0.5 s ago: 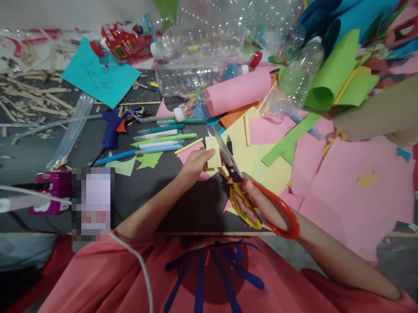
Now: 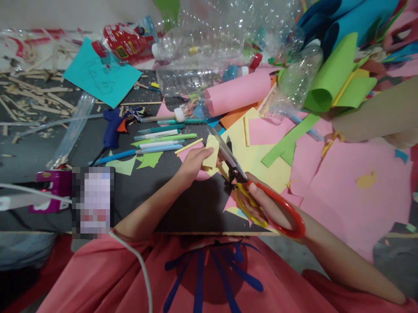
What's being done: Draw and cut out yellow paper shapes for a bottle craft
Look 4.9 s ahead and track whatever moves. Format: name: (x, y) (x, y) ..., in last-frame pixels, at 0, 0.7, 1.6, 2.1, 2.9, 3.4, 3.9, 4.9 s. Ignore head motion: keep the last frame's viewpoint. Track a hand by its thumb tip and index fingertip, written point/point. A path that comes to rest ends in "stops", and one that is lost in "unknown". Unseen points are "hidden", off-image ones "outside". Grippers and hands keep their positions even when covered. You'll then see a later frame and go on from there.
scissors with red and yellow handles: (244, 181) (247, 182) (254, 184) (246, 188) (243, 185) (245, 184) (249, 186) (279, 162)
small yellow paper piece: (211, 151) (209, 149) (207, 148) (201, 147) (203, 150) (203, 146) (204, 143) (202, 139)
left hand: (217, 148)/(217, 162) (213, 146)/(213, 161) (213, 144)/(209, 150) (218, 145)/(215, 159) (216, 151)/(215, 162) (216, 151)/(214, 163) (219, 151)/(216, 163) (214, 147)/(217, 157)
right hand: (247, 182)/(237, 193) (248, 185)/(242, 194) (254, 191)/(249, 197) (248, 191)/(239, 198) (253, 187)/(232, 195) (252, 188)/(236, 195) (252, 192)/(240, 197) (268, 171)/(272, 162)

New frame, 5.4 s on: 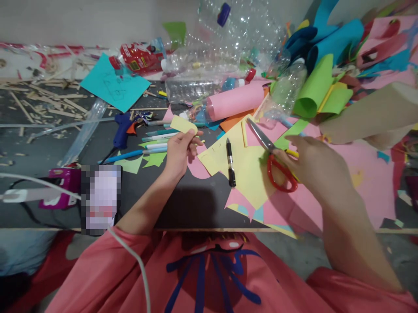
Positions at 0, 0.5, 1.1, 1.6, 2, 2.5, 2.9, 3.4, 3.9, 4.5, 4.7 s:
small yellow paper piece: (184, 125) (191, 127) (207, 138) stops
yellow paper strip: (210, 160) (207, 159) (229, 138) (221, 154) (222, 163) (221, 160) (221, 160) (221, 160) (222, 157) (211, 147) (210, 147)
left hand: (197, 126)/(199, 136) (194, 132)/(190, 144) (204, 137)/(199, 146) (223, 148)/(215, 162) (225, 151)/(229, 171) (232, 158)/(227, 168) (232, 160)/(228, 168) (232, 159)/(228, 166) (227, 159)/(228, 164) (213, 148)/(217, 154) (213, 148)/(216, 153)
right hand: (270, 151)/(276, 144) (208, 169)/(210, 168) (236, 141)/(235, 148) (229, 154)/(227, 147) (225, 153)/(231, 160) (229, 147)/(233, 157) (229, 147)/(234, 156) (228, 148)/(233, 156) (231, 145)/(233, 153) (265, 157)/(263, 150) (280, 169)/(283, 157)

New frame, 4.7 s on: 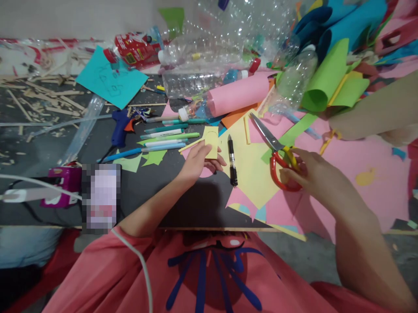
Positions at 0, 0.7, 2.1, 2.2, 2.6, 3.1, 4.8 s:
scissors with red and yellow handles: (278, 149) hidden (234, 178) (233, 177) (234, 177) (236, 177) (240, 177)
left hand: (214, 145)/(217, 151) (217, 144)/(214, 152) (218, 149)/(217, 158) (219, 151)/(218, 159) (221, 150)/(218, 160) (219, 149)/(215, 160) (215, 150)/(211, 162)

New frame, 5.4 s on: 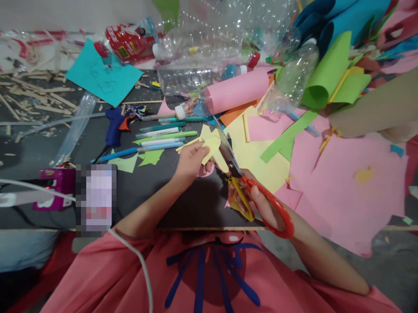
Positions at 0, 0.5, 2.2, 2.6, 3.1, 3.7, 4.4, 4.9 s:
scissors with red and yellow handles: (240, 177) (240, 177) (241, 177) (243, 178) (243, 180) (244, 182) (280, 154) (287, 147)
yellow paper strip: (211, 147) (211, 148) (210, 147) (207, 145) (204, 141) stops
left hand: (210, 151)/(208, 162) (212, 151)/(209, 163) (210, 149)/(207, 159) (209, 146)/(204, 152) (207, 140)/(199, 144) (204, 138)/(200, 140) (205, 136)/(205, 142) (204, 134)/(204, 142)
right hand: (250, 186)/(225, 178) (250, 188)/(227, 182) (252, 187)/(233, 187) (253, 187)/(231, 181) unknown

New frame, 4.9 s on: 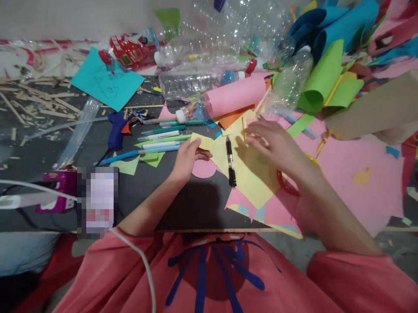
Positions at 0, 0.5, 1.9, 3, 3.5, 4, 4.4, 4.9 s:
yellow paper strip: (203, 143) (202, 142) (217, 142) (223, 143) (222, 145) (217, 148) stops
left hand: (205, 137)/(204, 145) (202, 137)/(202, 148) (218, 143)/(209, 144) (219, 154)/(217, 143) (213, 148)/(208, 148) (211, 151)/(211, 140) (214, 150)/(215, 149) (217, 153)/(212, 146)
right hand: (247, 137)/(243, 136) (217, 119)/(215, 125) (220, 144)/(225, 149) (231, 135)/(232, 145) (230, 135)/(229, 144) (223, 147)/(220, 145) (221, 149)/(217, 151) (218, 148)/(217, 145)

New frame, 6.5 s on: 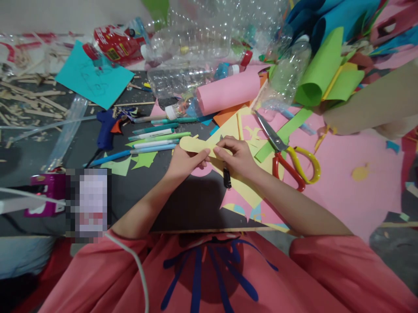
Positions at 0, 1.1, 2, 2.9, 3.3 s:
yellow paper strip: (199, 146) (207, 153) (218, 148) (212, 144) (211, 142)
blue hot glue gun: (106, 124) (106, 124) (106, 124) (108, 122) (93, 100)
left hand: (213, 152)/(207, 155) (198, 133)/(206, 148) (220, 151)/(210, 159) (129, 133)/(110, 128) (122, 124)/(94, 113)
right hand: (211, 148)/(217, 157) (216, 146)/(222, 153) (215, 147)/(223, 159) (221, 139)/(223, 152) (222, 138)/(223, 151)

